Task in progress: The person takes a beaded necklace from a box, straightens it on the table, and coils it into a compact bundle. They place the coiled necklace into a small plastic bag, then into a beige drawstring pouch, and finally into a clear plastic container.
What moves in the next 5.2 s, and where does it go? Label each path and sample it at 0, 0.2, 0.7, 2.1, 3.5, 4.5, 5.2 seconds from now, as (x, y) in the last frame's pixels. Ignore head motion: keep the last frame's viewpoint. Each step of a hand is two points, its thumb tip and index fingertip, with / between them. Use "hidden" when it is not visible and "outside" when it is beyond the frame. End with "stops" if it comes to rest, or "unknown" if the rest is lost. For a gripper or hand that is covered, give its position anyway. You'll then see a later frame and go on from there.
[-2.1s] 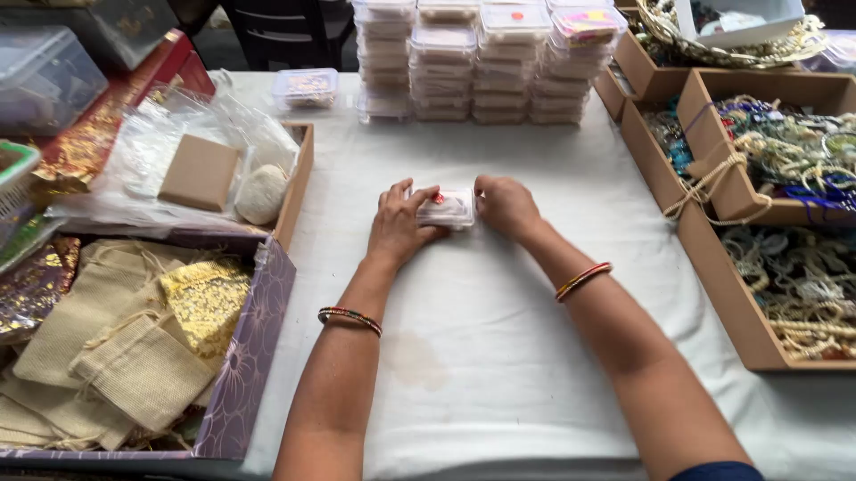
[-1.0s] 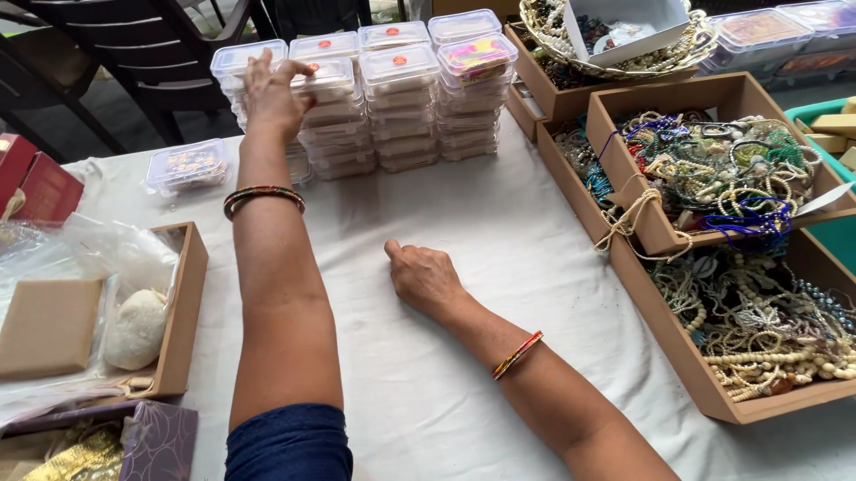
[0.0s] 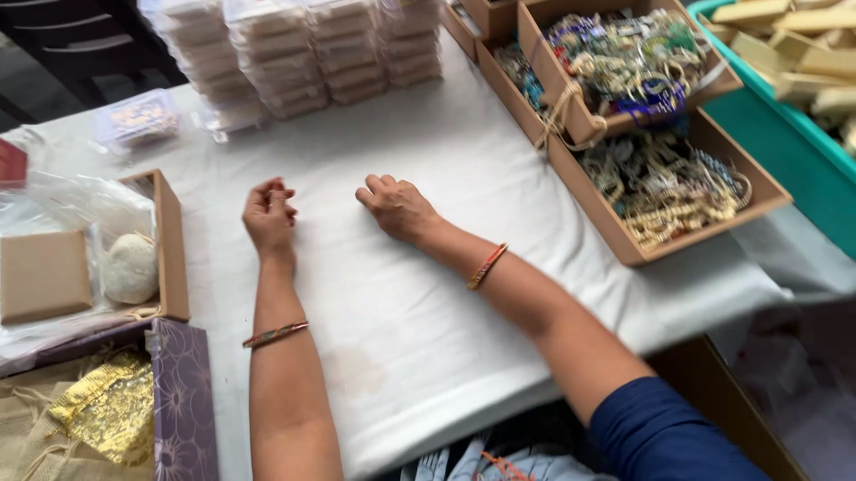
cream beaded necklace: hidden hidden hidden hidden (381, 239) (367, 237) (332, 215)
tangled bunch of whitish bead strands: (675, 180) (675, 180) (652, 152) hidden hidden (634, 176) (634, 176)
left hand: (286, 189)/(286, 180) (269, 183)/(269, 182) (275, 184)/(275, 183) (287, 183)/(288, 184) (338, 189)/(341, 197) (358, 176)/(362, 169) (253, 235)/(234, 220)
right hand: (376, 197)/(374, 199) (454, 236)/(450, 219) (647, 125)/(656, 117) unknown

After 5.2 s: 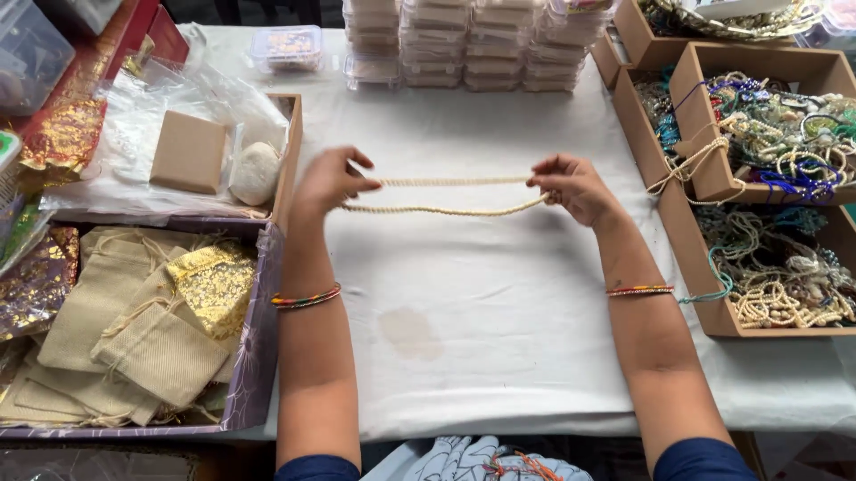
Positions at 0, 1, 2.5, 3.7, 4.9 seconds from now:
left hand: (380, 187)/(367, 168) (388, 176)/(371, 168) (363, 182)/(354, 169) (404, 191)/(396, 183) (438, 198)/(430, 161)
right hand: (539, 177)/(535, 167) (538, 179)/(517, 170) (533, 181)/(529, 193) (499, 196)/(502, 180) (477, 217)/(486, 173)

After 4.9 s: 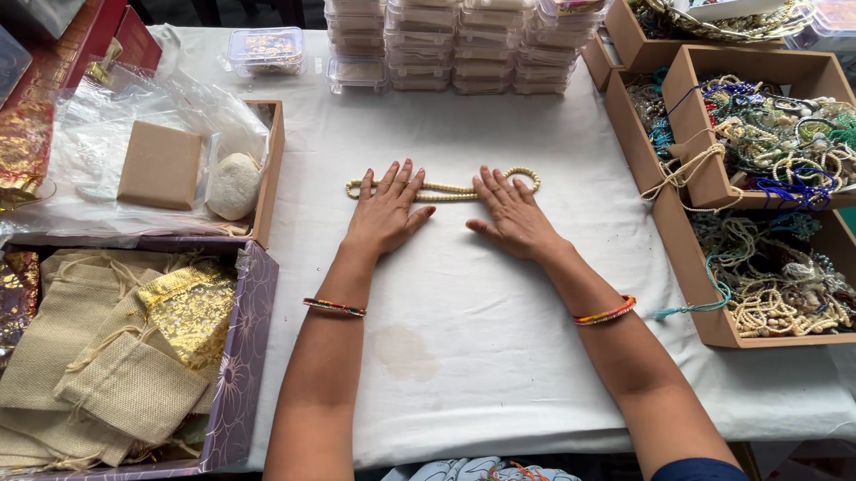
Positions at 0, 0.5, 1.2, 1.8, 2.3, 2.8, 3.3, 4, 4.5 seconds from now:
cream beaded necklace: (445, 190) (466, 181) (459, 226) (465, 204) (471, 202) (477, 189) (479, 184) (468, 180) (451, 204)
left hand: (430, 202)/(421, 163) (425, 210)/(423, 200) (401, 202)/(394, 187) (424, 215)/(422, 212) (403, 214)/(393, 220) (419, 206)/(429, 191) (432, 216)/(437, 199) (445, 192)/(433, 196) (466, 203)/(452, 161)
right hand: (472, 221)/(479, 174) (499, 195)/(506, 171) (483, 219)/(488, 211) (513, 195)/(522, 195) (552, 181)/(546, 180) (491, 201)/(493, 174) (485, 216)/(494, 205) (496, 204)/(497, 198) (482, 202)/(483, 197)

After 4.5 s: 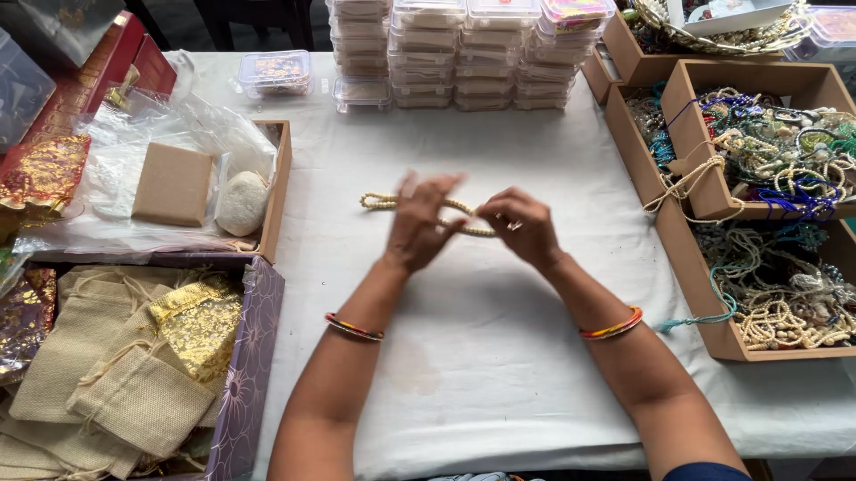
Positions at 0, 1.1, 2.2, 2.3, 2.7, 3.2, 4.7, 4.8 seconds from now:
cream beaded necklace: (452, 214) (458, 216) (453, 192) (453, 191) (456, 191) (458, 209) (469, 201) (472, 201)
left hand: (466, 213)/(452, 172) (436, 207)/(415, 172) (391, 195)/(376, 184) (385, 198)/(386, 185) (397, 206)/(404, 209) (390, 195)/(379, 178) (429, 219)/(430, 201) (436, 225)/(437, 210)
right hand: (483, 212)/(483, 207) (482, 224)/(491, 180) (543, 190)/(531, 196) (536, 189)/(526, 195) (522, 189)/(526, 185) (512, 192)/(529, 175) (495, 209)/(503, 178) (485, 222)/(490, 181)

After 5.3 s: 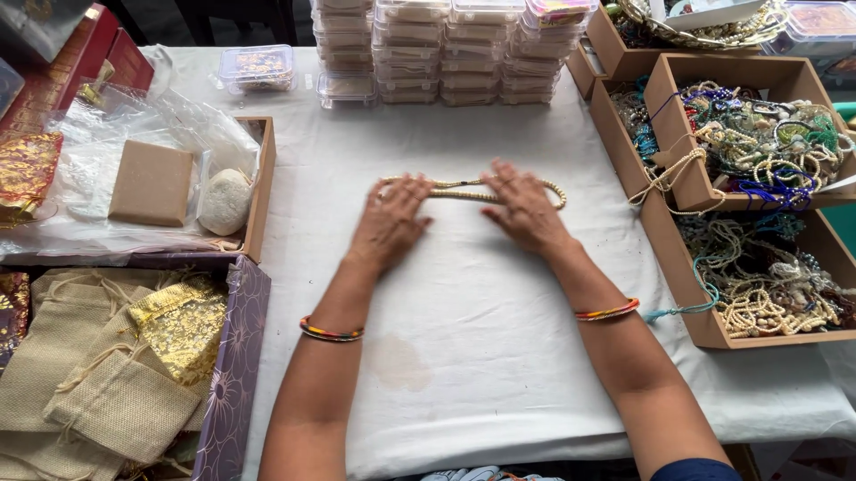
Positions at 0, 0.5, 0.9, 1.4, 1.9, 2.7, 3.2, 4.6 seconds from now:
cream beaded necklace: (465, 190) (458, 215) (472, 212) (458, 207) (461, 184) (485, 182) (456, 188) (414, 187)
left hand: (416, 206)/(420, 179) (386, 200)/(383, 203) (440, 228)/(425, 228) (438, 219)/(424, 204) (377, 193)/(378, 180) (431, 227)/(436, 187) (389, 200)/(388, 203) (350, 168)/(357, 172)
right hand: (488, 204)/(495, 164) (518, 190)/(539, 189) (506, 195)/(512, 183) (487, 204)/(484, 183) (552, 176)/(551, 154) (480, 213)/(489, 196) (509, 190)/(521, 180) (469, 218)/(468, 202)

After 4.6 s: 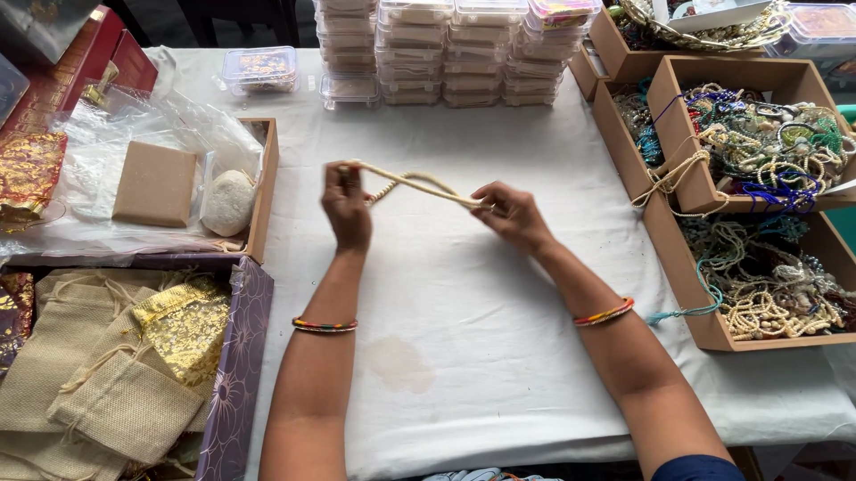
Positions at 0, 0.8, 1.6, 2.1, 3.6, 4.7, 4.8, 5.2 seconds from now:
cream beaded necklace: (417, 187) (449, 194) (461, 196) (426, 220) (435, 211) (457, 192) (478, 193) (476, 201)
left hand: (353, 168)/(361, 172) (384, 183)/(362, 158) (429, 214)/(421, 189) (385, 189)/(363, 170) (401, 203)/(391, 202) (411, 198)/(411, 196) (443, 207)/(443, 201) (435, 189)/(450, 215)
right hand: (471, 218)/(471, 202) (503, 187)/(520, 155) (462, 236)/(466, 218) (474, 272)/(465, 263) (467, 238)/(458, 228) (479, 213)/(484, 185) (464, 219)/(472, 181) (471, 211)/(475, 200)

